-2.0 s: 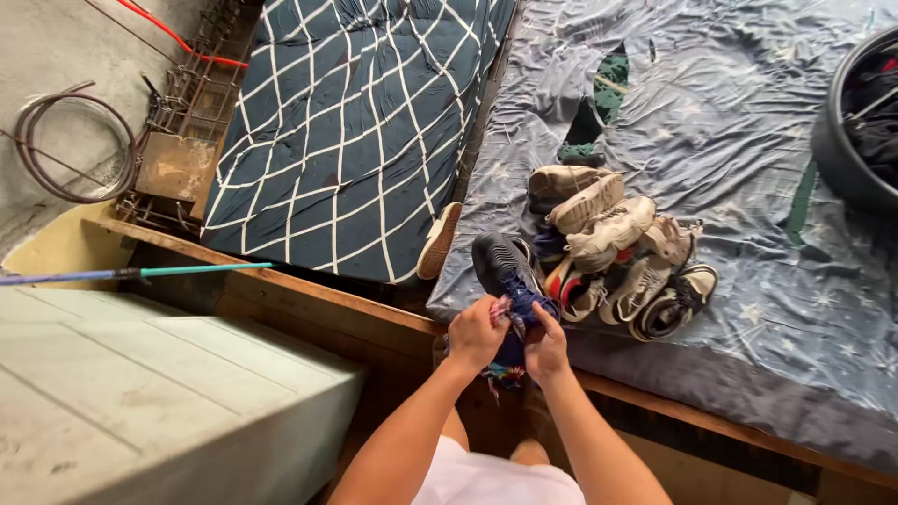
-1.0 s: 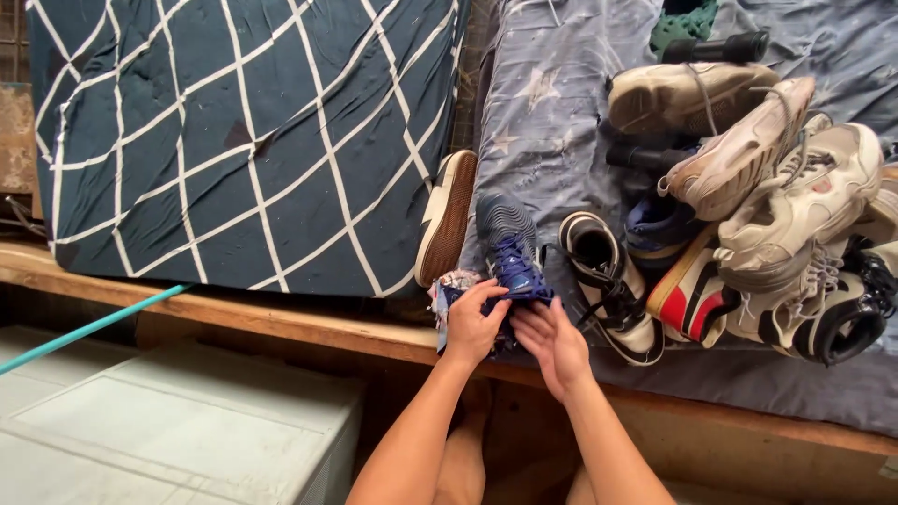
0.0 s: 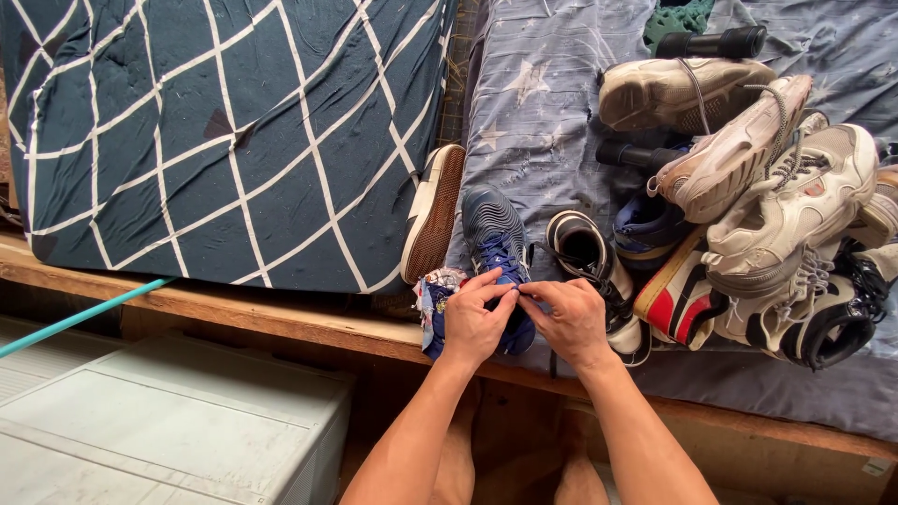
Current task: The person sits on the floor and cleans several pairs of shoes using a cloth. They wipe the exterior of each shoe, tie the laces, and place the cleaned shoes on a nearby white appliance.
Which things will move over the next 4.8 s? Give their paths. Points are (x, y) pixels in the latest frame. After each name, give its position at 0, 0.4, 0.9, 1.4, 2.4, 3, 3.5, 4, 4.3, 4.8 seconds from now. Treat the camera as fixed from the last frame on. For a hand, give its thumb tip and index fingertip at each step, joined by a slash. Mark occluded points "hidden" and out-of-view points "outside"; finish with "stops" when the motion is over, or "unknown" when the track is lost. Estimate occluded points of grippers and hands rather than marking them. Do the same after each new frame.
left hand: (515, 293)/(512, 282) (486, 277)/(485, 274) (502, 284)/(499, 286) (521, 299)/(510, 313) (494, 284)/(499, 288) (511, 295)/(513, 288) (512, 295)/(507, 290) (509, 278)/(508, 281) (503, 271)/(508, 271) (497, 281)/(495, 282)
right hand: (520, 297)/(524, 289) (526, 301)/(531, 296) (515, 293)/(521, 292) (512, 295)/(526, 291) (507, 320)/(512, 314) (525, 296)/(518, 278) (517, 303)/(521, 288) (516, 286)/(521, 278) (522, 292)/(525, 285) (513, 294)/(517, 284)

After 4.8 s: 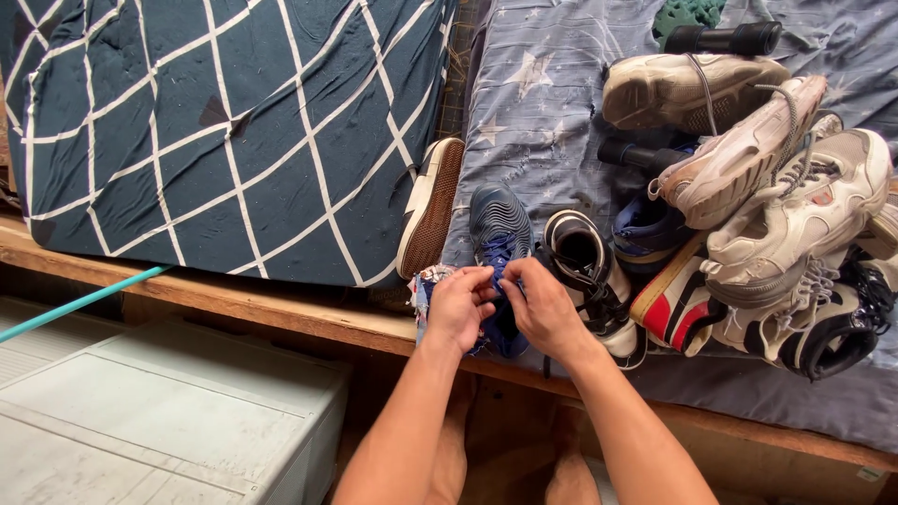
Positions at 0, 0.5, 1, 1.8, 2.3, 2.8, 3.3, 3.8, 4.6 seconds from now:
left hand: (488, 270)/(486, 271) (497, 280)/(497, 275) (458, 242)/(452, 233) (428, 246)/(421, 224) (451, 240)/(448, 257) (492, 220)/(480, 233) (503, 274)/(491, 257) (512, 271)/(511, 269) (434, 264)/(385, 260)
right hand: (504, 285)/(509, 275) (504, 288)/(508, 276) (507, 289)/(513, 286) (499, 290)/(501, 262) (498, 274)/(496, 264) (486, 269)/(497, 246) (520, 262)/(525, 226) (565, 255)/(564, 245) (503, 270)/(519, 252)

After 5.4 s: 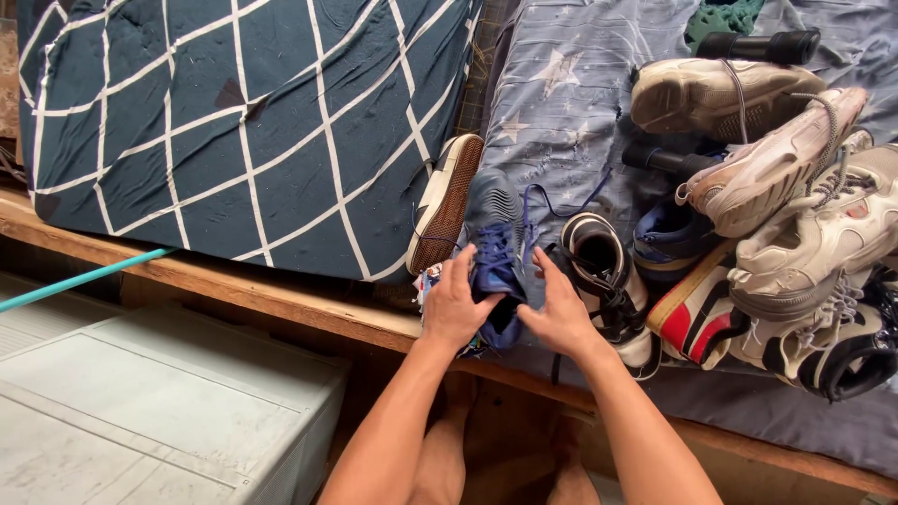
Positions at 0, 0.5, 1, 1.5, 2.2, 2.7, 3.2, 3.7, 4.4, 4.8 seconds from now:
left hand: (504, 292)/(471, 246) (477, 278)/(492, 270) (482, 242)/(491, 228) (507, 275)/(508, 264) (408, 248)/(397, 232) (477, 267)/(472, 278) (487, 258)/(482, 278) (514, 232)/(519, 233) (517, 242)/(517, 235) (510, 225)/(519, 214)
right hand: (519, 301)/(539, 251) (511, 255)/(507, 237) (515, 287)/(503, 271) (532, 274)/(533, 266) (657, 257)/(632, 266) (546, 263)/(538, 262) (553, 231)/(549, 241) (524, 253)/(517, 226) (525, 244)/(516, 239) (516, 259)/(514, 253)

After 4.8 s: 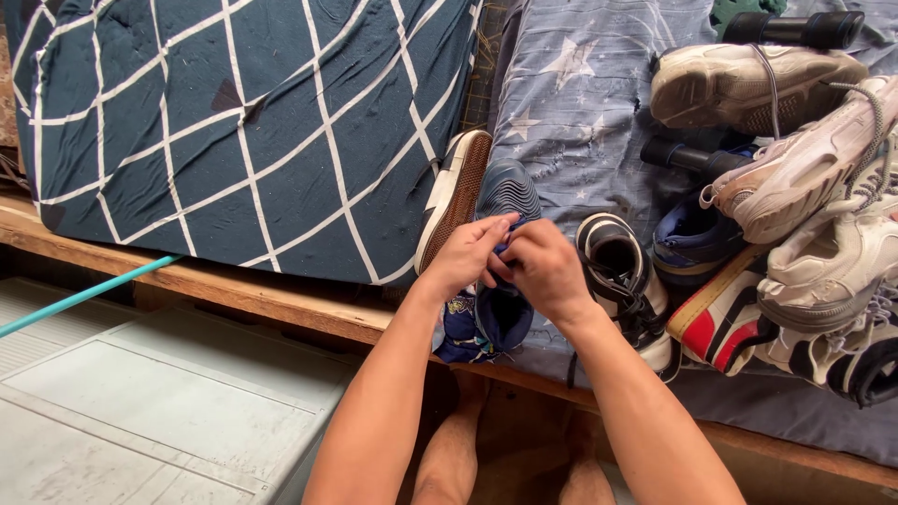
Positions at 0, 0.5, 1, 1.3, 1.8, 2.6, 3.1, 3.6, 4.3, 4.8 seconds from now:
navy blue sneaker with blue laces: (507, 255) (508, 261) (504, 266) (497, 272) (493, 313) hidden hidden hidden hidden hidden
left hand: (501, 224)/(512, 211) (507, 240)/(506, 246) (461, 226)/(453, 233) (460, 242)/(449, 235) (425, 326)/(417, 266) unknown
right hand: (511, 259)/(507, 254) (516, 273)/(510, 274) (531, 313)/(540, 320) (517, 319)/(558, 277) (555, 335)/(567, 296) unknown

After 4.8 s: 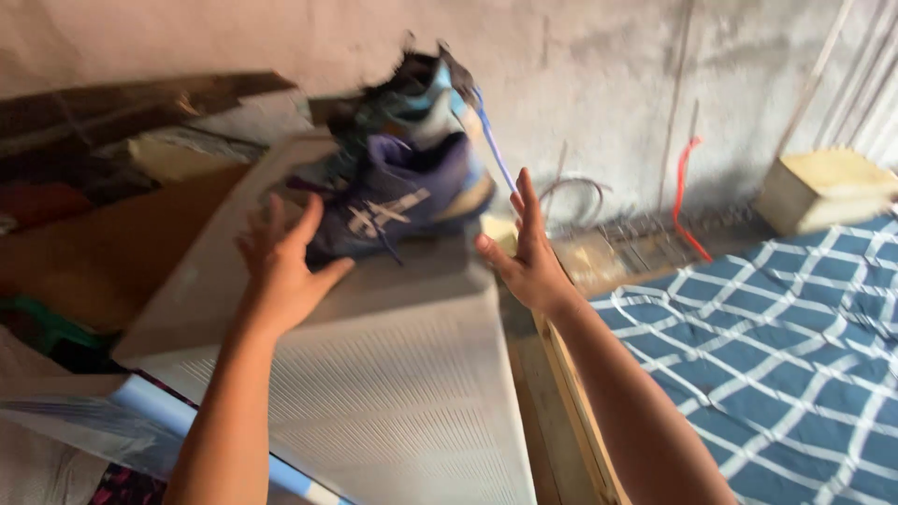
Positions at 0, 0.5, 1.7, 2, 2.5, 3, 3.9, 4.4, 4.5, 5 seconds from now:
left hand: (351, 269)/(320, 201) (817, 467)/(815, 433) outside outside outside outside outside outside outside outside
right hand: (474, 249)/(523, 179) (780, 435)/(830, 417) outside outside outside outside outside outside outside outside

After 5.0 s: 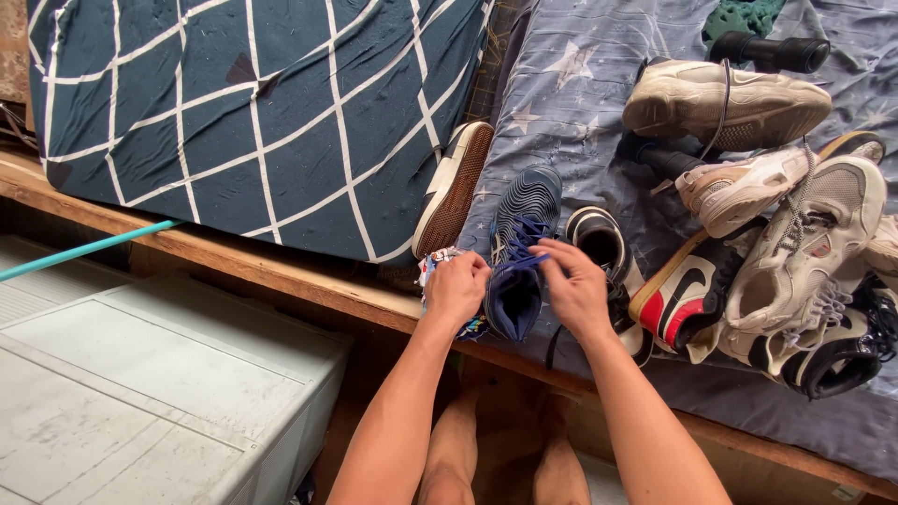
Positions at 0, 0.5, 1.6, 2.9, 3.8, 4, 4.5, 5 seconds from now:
navy blue sneaker with blue laces: (523, 252) (521, 248) (518, 245) (537, 234) (511, 232) (511, 294) (210, 317) (519, 309)
left hand: (487, 268)/(483, 270) (346, 252)/(335, 248) (524, 273)/(515, 265) (511, 268)/(513, 235) (436, 204)/(460, 196) (384, 227)/(464, 262) (397, 335)/(317, 313) (549, 368)/(479, 290)
right hand: (542, 254)/(534, 246) (706, 257)/(727, 247) (529, 272)/(529, 271) (565, 257)/(572, 240) (568, 277)/(558, 252) (578, 300)/(566, 303) (720, 197)/(655, 172) (596, 229)/(531, 235)

